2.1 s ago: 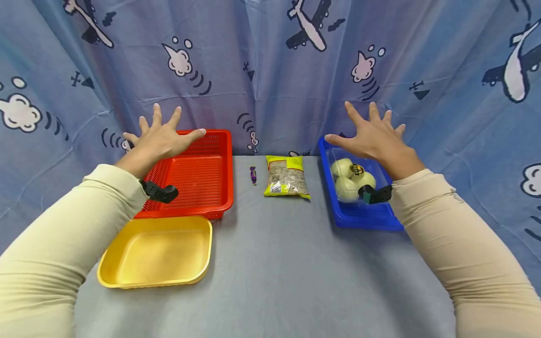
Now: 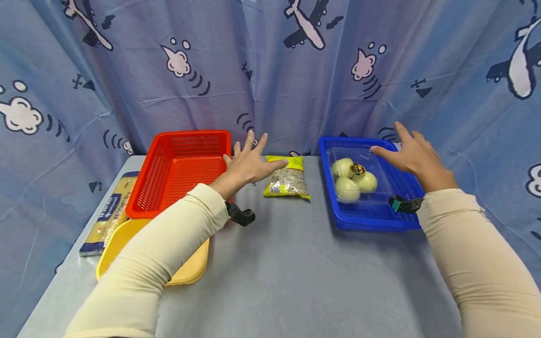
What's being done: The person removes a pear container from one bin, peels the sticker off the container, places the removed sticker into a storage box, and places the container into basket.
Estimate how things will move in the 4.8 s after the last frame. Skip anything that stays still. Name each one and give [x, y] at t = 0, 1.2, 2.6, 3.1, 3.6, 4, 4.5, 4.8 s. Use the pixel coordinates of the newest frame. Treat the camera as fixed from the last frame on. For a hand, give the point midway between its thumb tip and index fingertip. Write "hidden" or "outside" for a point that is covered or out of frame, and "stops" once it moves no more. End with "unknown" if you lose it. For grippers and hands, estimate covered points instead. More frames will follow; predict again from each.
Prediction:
left hand: [286, 147] [339, 178] [360, 197] [358, 201] stops
right hand: [396, 134] [400, 151] [391, 167] unknown

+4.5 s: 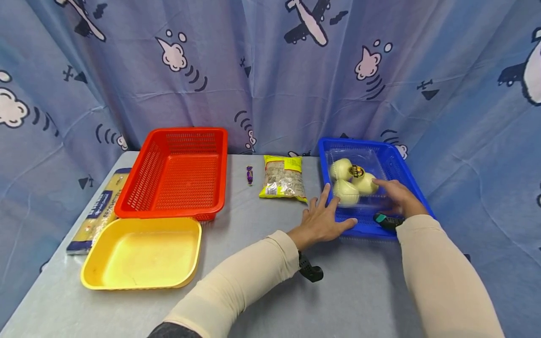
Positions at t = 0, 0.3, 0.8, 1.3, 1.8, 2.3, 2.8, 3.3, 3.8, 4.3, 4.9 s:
clear plastic pear container: [357, 178] [357, 177] [363, 172] [368, 165] [371, 161] [370, 159] [364, 155] [349, 152] [332, 154] [312, 162] [293, 178]
round black and yellow sticker: [357, 172] [357, 169] [363, 165] [370, 155] [373, 152] [373, 148] [366, 142] [352, 138] [333, 141] [314, 148] [294, 167]
right hand: [383, 182] [387, 177] [395, 175] [400, 166] [403, 162] [407, 160] [403, 156] [389, 152] [371, 155] [353, 165] [334, 183]

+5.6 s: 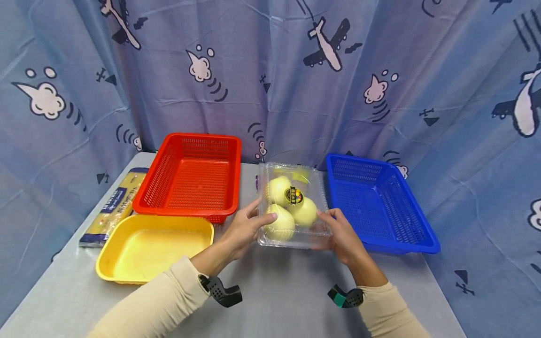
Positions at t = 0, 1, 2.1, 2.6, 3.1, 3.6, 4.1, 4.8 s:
clear plastic pear container: [292, 205] [283, 224] [277, 228] stops
round black and yellow sticker: [293, 195] [284, 215] [277, 219] stops
left hand: [278, 204] [269, 225] [264, 233] stops
right hand: [329, 214] [317, 234] [309, 237] [309, 235] [318, 215] [303, 201] [289, 200] [282, 205]

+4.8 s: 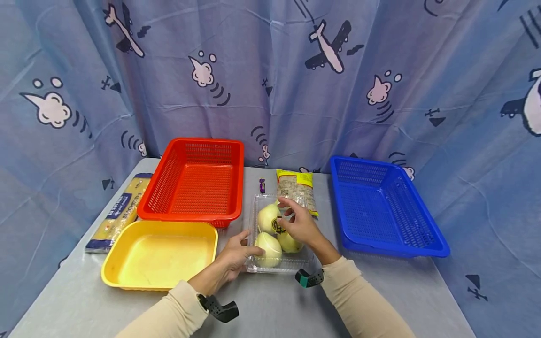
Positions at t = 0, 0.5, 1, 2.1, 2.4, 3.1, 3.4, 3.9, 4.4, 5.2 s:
round black and yellow sticker: [278, 225] [278, 225] [278, 225] [279, 223] [279, 223] [284, 222] [285, 215] [295, 211] [306, 210] [311, 209]
right hand: [286, 209] [284, 213] [282, 214] [282, 218] [283, 220] [295, 215] [299, 211] [311, 208] [322, 208] [328, 208]

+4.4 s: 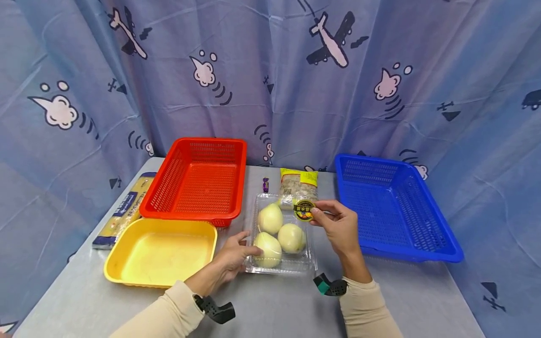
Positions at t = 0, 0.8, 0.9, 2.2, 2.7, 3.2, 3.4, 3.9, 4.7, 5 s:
left hand: [266, 241] [261, 238] [260, 237] [191, 213] [171, 218] [154, 221] [145, 224] [133, 231] [130, 245] [134, 249]

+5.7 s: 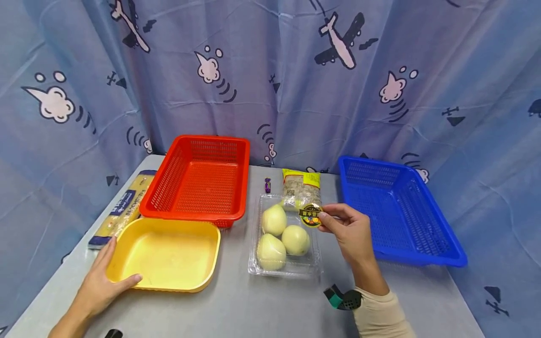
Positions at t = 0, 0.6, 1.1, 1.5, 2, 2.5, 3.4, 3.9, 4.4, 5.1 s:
round black and yellow sticker: [311, 215] [302, 212] [283, 208] [262, 209] [234, 211] [204, 219] [178, 235] [171, 243] [168, 245] [169, 252]
right hand: [329, 212] [321, 208] [303, 206] [280, 205] [251, 207] [222, 214] [195, 231] [188, 238] [183, 242] [186, 249]

